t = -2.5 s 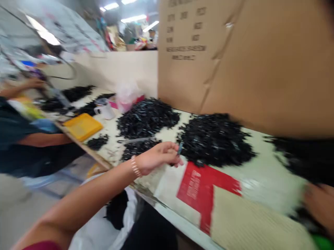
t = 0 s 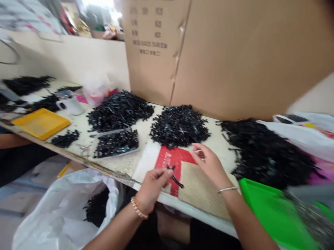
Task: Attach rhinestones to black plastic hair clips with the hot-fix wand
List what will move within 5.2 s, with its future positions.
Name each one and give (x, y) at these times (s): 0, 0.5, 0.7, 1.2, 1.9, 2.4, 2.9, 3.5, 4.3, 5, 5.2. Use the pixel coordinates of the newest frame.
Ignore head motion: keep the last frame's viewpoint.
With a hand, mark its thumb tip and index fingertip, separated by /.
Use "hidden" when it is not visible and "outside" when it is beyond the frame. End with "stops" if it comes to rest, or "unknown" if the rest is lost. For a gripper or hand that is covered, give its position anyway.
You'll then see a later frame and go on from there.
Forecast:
grey corded wand tool: (313, 194) (313, 194) (313, 194) (313, 194) (313, 194) (313, 194) (313, 194) (313, 194) (313, 194) outside outside
black plastic clip body: (171, 172) (172, 178) (173, 181) (175, 190) (182, 198) (188, 212) (186, 203) (184, 199) (183, 190) (232, 195) (236, 197)
thin black plastic clip arm: (178, 183) (180, 191) (181, 196) (184, 209) (190, 212) (196, 232) (193, 225) (192, 216) hidden hidden hidden
short black plastic clip piece: hidden hidden hidden (188, 181) (189, 185) (187, 190) (186, 185) (183, 182) (188, 193) hidden hidden

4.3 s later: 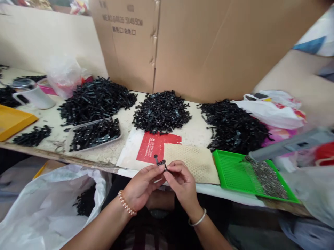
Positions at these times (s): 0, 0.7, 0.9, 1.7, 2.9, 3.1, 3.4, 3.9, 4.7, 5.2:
grey corded wand tool: (286, 147) (291, 137) (312, 160) (309, 162) (275, 147) (274, 147) (273, 148) (269, 147) (316, 158) (306, 160)
black plastic clip body: (161, 165) (205, 163) (208, 164) (211, 165) (209, 166) (209, 166) (209, 165) (208, 166) (208, 163) (208, 163)
left hand: (163, 166)/(162, 168) (209, 161)/(208, 162) (212, 163)/(209, 163) (218, 165)/(212, 164) (220, 166)/(212, 166) (218, 166)/(211, 166) (219, 165)/(211, 166) (217, 166)/(210, 167) (212, 161)/(209, 162) (213, 166)/(210, 162)
right hand: (166, 176)/(167, 172) (255, 141)/(263, 133) (282, 152)/(282, 150) (280, 155)/(279, 155) (256, 140)/(249, 139) unknown

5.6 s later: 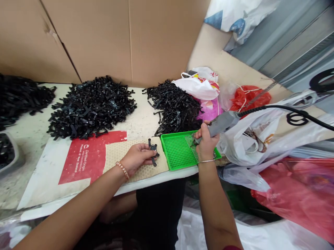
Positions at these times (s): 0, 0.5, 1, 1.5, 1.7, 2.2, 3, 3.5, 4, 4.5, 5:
grey corded wand tool: (217, 127) (216, 127) (231, 131) (188, 132) (189, 133) (189, 133) (191, 135) (190, 135) stops
right hand: (203, 124)/(205, 123) (202, 124)/(203, 124) (208, 126)/(207, 124) (171, 129)/(173, 126) (171, 129)/(174, 126) (170, 131)/(172, 127) (173, 131)/(175, 128) (172, 132)/(175, 129) (172, 132)/(175, 128) (171, 133)/(174, 129) (169, 134)/(173, 130)

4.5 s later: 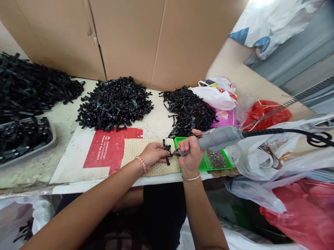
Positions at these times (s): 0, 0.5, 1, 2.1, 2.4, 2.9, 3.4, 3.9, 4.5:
grey corded wand tool: (210, 141) (209, 141) (202, 136) (234, 135) (233, 135) (230, 134) (242, 137) (204, 130) (204, 132)
right hand: (193, 136)/(194, 133) (191, 136)/(193, 133) (184, 136)/(184, 134) (220, 130)/(221, 130) (220, 130)/(220, 130) (217, 130)/(217, 132) (227, 129)/(222, 126) (191, 127)/(191, 124) (190, 127)/(191, 126)

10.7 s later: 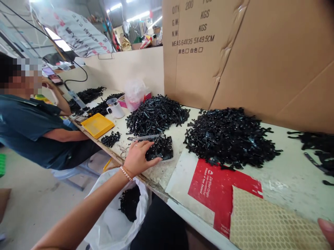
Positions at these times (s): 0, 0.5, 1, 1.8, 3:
left hand: (160, 158)/(155, 144) (157, 157)/(157, 147) (156, 156)/(156, 147) (151, 153)/(151, 142) (161, 129)/(162, 127)

